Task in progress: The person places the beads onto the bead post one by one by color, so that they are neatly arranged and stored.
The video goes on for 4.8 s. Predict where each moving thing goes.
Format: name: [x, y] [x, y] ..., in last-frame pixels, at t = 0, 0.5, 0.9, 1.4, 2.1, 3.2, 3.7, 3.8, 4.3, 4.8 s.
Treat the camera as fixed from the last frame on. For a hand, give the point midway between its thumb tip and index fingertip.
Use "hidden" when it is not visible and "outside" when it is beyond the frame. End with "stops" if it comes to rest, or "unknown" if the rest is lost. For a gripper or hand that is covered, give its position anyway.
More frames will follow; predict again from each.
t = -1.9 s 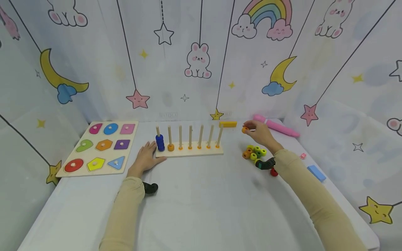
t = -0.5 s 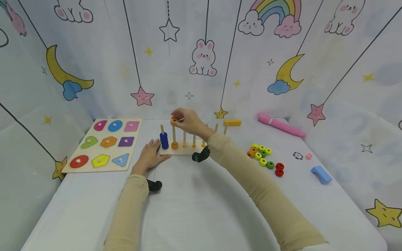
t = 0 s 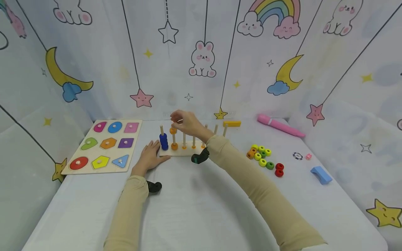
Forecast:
orange bead: [254, 151] [254, 151] [254, 151] [254, 151] [254, 150] [255, 148] [248, 139] [246, 139] [238, 121] [205, 115]
right hand: [172, 121] [192, 111] [227, 110] [251, 134] [256, 149] [256, 146] [250, 137] [248, 137] [239, 119] [206, 111]

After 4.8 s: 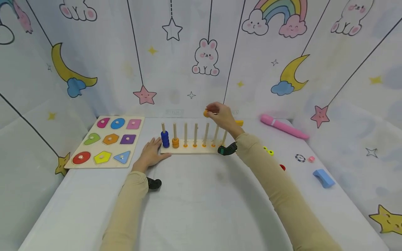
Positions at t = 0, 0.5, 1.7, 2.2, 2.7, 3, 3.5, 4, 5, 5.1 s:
orange bead: [207, 114] [176, 120] [176, 138] stops
orange bead: [252, 155] [252, 155] [252, 155] [252, 155] [252, 155] [252, 155] [252, 156] [253, 149] [225, 113] [218, 111]
right hand: [208, 110] [176, 116] [197, 110] [229, 113] [253, 137] [257, 147] [253, 156] [254, 150] [224, 113] [217, 112]

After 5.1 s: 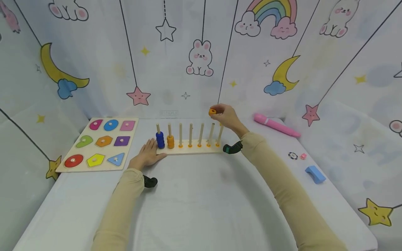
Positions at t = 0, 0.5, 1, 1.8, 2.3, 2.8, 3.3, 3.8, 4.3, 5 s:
orange bead: [212, 112] [178, 117] [169, 122] [170, 135] stops
red bead: [275, 165] [275, 165] [275, 165] [275, 165] [275, 165] [275, 165] [274, 166] [275, 162] [257, 135] [205, 115]
right hand: [212, 112] [178, 118] [168, 123] [195, 115] [245, 129] [275, 150] [276, 163] [275, 160] [257, 135] [205, 114]

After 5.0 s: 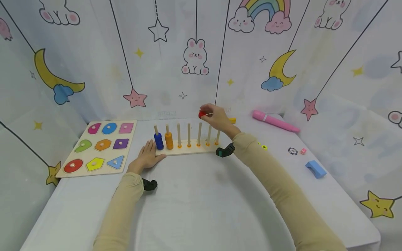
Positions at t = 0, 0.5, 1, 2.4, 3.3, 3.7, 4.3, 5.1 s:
red bead: [202, 114] [180, 121] [179, 145] stops
red bead: [272, 168] [272, 168] [272, 168] [272, 168] [272, 169] [272, 168] [261, 137] [200, 115]
right hand: [202, 113] [180, 120] [178, 121] [262, 135] [271, 164] [272, 166] [262, 135] [201, 112]

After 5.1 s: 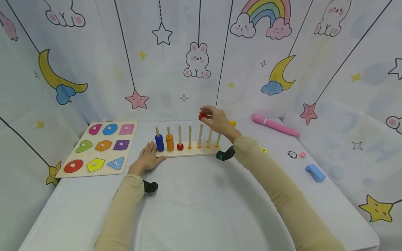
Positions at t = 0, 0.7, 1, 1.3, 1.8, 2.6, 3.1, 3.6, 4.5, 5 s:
red bead: [202, 116] [180, 123] [180, 142] stops
green bead: [265, 165] [265, 165] [265, 165] [265, 165] [265, 165] [265, 165] [264, 165] [265, 165] [223, 118] [194, 121]
right hand: [203, 114] [179, 122] [178, 121] [180, 121] [203, 112] [264, 142] [265, 163] [265, 164] [224, 116] [194, 119]

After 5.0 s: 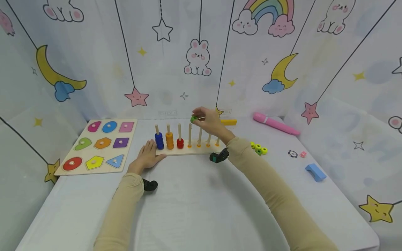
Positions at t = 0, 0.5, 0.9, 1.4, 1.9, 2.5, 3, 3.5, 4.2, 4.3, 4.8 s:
green bead: [194, 119] [190, 122] [190, 144] stops
green bead: [259, 152] [259, 152] [259, 152] [259, 152] [259, 152] [259, 152] [257, 150] [258, 152] [223, 116] [213, 115] [192, 122]
right hand: [194, 118] [190, 120] [196, 116] [228, 117] [260, 139] [264, 152] [260, 150] [259, 149] [225, 114] [215, 112] [192, 119]

